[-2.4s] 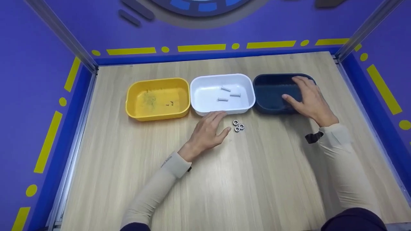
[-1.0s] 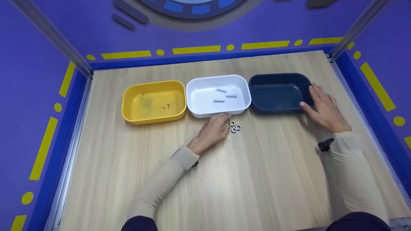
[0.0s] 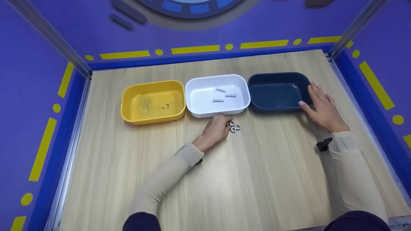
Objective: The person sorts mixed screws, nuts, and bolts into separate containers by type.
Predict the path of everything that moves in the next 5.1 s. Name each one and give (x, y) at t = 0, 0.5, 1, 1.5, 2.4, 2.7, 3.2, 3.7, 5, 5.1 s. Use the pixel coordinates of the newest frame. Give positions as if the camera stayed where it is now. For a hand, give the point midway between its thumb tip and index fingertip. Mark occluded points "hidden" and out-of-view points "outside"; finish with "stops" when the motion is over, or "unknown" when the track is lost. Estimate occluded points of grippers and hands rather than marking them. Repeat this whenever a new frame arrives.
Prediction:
silver hex nut: (232, 123) (233, 124) (233, 124) (233, 124) (244, 119) (250, 114) (259, 103) (267, 96) (277, 97) (277, 97)
left hand: (233, 128) (233, 126) (234, 128) (235, 129) (246, 124) (252, 119) (259, 108) (267, 101) (275, 88) (275, 88)

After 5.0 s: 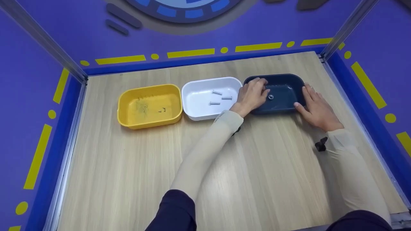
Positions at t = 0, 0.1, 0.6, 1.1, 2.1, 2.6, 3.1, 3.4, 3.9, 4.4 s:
left hand: (270, 89) (270, 90) (270, 93) (268, 99) (246, 118) (238, 125) (235, 133) stops

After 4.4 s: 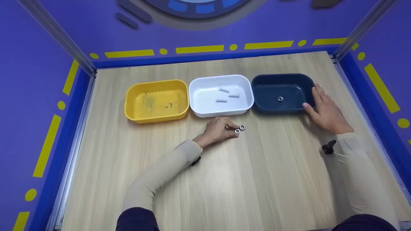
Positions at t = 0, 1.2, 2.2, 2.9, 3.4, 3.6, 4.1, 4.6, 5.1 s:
silver hex nut: (237, 131) (242, 129) (260, 119) (271, 104) (276, 94) (276, 90) (281, 79) (283, 77) (277, 91)
left hand: (241, 134) (245, 133) (263, 123) (274, 110) (279, 99) (279, 95) (283, 84) (286, 81) (283, 81)

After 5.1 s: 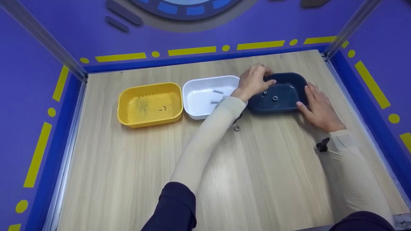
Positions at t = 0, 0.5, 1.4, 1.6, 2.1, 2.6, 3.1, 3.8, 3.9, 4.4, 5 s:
left hand: (276, 81) (276, 82) (272, 94) (271, 96) (266, 100) (259, 105) (254, 112) (248, 121) (247, 122) (244, 128) (240, 131)

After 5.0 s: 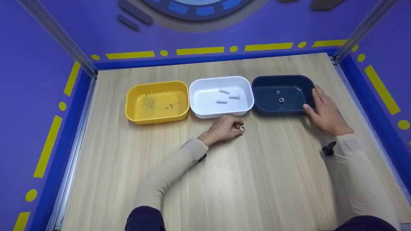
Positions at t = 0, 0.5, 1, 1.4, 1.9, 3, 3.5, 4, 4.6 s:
silver hex nut: (243, 128) (243, 128) (243, 129) (244, 128) (249, 126) (265, 112) (269, 105) (276, 97) (285, 86)
left hand: (245, 132) (246, 132) (247, 132) (247, 133) (253, 130) (267, 117) (271, 109) (278, 103) (287, 92)

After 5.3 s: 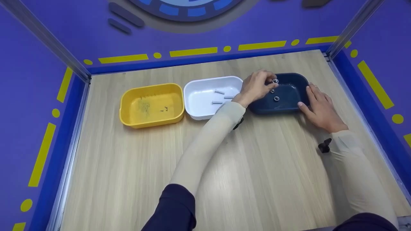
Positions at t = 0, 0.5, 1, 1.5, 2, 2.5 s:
silver hex nut: (275, 81) (259, 105) stops
left hand: (279, 85) (278, 84) (276, 85) (272, 87) (263, 90) (260, 94)

